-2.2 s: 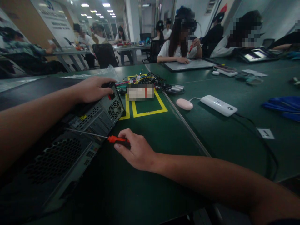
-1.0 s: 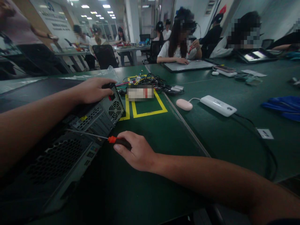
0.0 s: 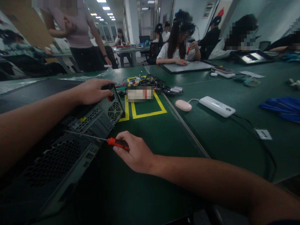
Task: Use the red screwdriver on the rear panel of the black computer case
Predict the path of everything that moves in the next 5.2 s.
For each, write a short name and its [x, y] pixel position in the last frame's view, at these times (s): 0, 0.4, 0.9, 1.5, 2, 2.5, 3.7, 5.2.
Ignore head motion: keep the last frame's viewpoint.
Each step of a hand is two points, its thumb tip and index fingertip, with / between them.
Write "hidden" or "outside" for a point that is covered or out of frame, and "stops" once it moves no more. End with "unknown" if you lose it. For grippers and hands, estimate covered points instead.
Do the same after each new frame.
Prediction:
red and black screwdriver: [111, 141] [110, 142] [111, 142] [111, 142] [111, 142] [111, 143] [109, 148] [119, 160]
left hand: [113, 92]/[115, 84] [113, 92]/[115, 84] [113, 92]/[115, 84] [112, 92]/[116, 86] [113, 93]/[115, 85] [113, 93]/[116, 85] [139, 96]/[138, 89] [138, 97]/[133, 91]
right hand: [113, 149]/[115, 143] [113, 149]/[114, 142] [112, 148]/[113, 142] [111, 149]/[112, 143] [112, 150]/[113, 143] [112, 150]/[113, 144] [109, 157]/[109, 148] [116, 166]/[123, 158]

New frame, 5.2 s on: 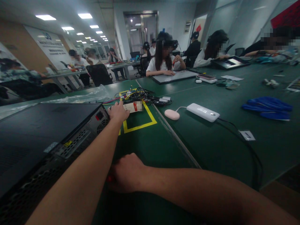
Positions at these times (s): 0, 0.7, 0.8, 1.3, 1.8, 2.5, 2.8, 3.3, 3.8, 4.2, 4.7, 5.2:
red and black screwdriver: [110, 179] [110, 179] [110, 179] [110, 179] [110, 176] [108, 163] [106, 160] [101, 162] [100, 162] stops
left hand: [128, 110]/[124, 104] [127, 111]/[124, 106] [128, 111]/[124, 106] [125, 110]/[124, 101] [117, 68]/[114, 59] [102, 105]/[103, 97] [102, 109]/[106, 102] [100, 109]/[105, 102] [100, 109]/[105, 102] stops
right hand: [106, 187]/[115, 176] [106, 187]/[115, 176] [107, 187]/[115, 176] [108, 187]/[115, 176] [106, 185]/[114, 175] [109, 172]/[111, 164] [107, 165]/[109, 163] [99, 168]/[102, 165] [99, 169]/[103, 161] [98, 164]/[100, 161] [98, 169]/[103, 162] [98, 169]/[102, 162]

